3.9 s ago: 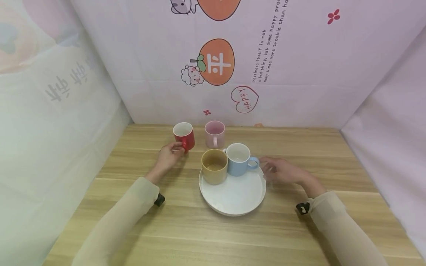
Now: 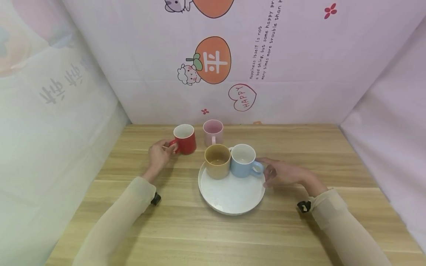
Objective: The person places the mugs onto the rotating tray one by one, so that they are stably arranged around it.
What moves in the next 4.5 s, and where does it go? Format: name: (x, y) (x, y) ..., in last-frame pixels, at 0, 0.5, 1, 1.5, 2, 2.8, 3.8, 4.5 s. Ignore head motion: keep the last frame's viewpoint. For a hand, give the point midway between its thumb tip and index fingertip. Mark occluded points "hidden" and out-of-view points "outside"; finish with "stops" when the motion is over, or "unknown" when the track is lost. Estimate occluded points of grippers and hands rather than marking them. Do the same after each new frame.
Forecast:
red mug: (185, 139) (184, 141) (183, 141) (182, 144) (184, 147) (186, 155) (201, 164) (226, 175)
left hand: (179, 144) (177, 146) (176, 147) (174, 150) (174, 154) (175, 164) (189, 173) (211, 182)

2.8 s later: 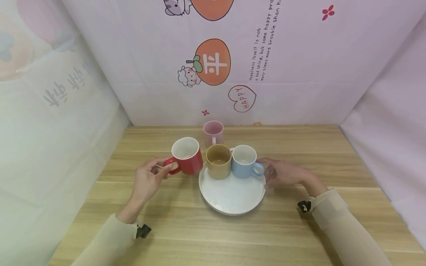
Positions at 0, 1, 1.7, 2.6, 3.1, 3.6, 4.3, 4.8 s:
red mug: (187, 156) (202, 165) (226, 175) (241, 181) (245, 183) (249, 186) stops
left hand: (176, 164) (190, 173) (212, 182) (229, 186) (234, 187) (237, 189) (238, 192) (232, 194)

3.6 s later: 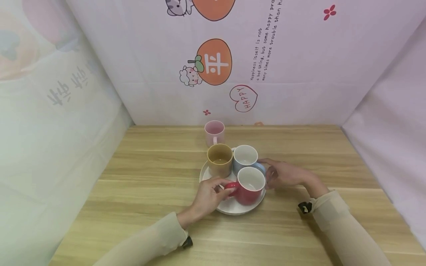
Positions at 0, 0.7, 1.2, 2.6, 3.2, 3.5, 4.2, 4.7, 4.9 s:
left hand: (238, 189) (239, 192) (233, 193) (246, 200) (235, 190) (228, 183) (211, 166) (206, 155) (206, 152)

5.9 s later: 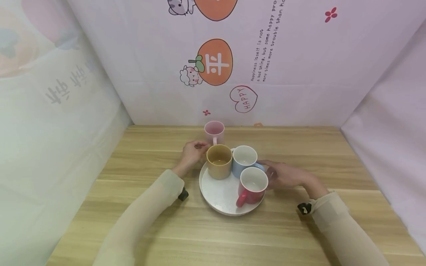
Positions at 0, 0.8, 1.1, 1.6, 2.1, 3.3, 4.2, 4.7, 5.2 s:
pink mug: (214, 133) (214, 133) (214, 133) (214, 132) (212, 132) (208, 132) (206, 133) (204, 134) (201, 136)
left hand: (213, 145) (217, 144) (218, 144) (217, 144) (215, 143) (202, 139) (201, 137) (199, 138) (194, 140)

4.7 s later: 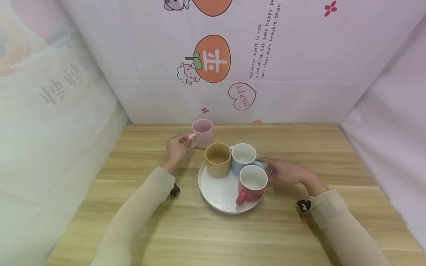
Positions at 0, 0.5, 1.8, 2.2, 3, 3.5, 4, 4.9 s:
pink mug: (202, 133) (199, 135) (189, 140) (187, 144) (191, 156) (200, 166) (213, 175) (224, 184)
left hand: (197, 136) (193, 138) (179, 147) (177, 151) (178, 164) (185, 172) (198, 179) (211, 187)

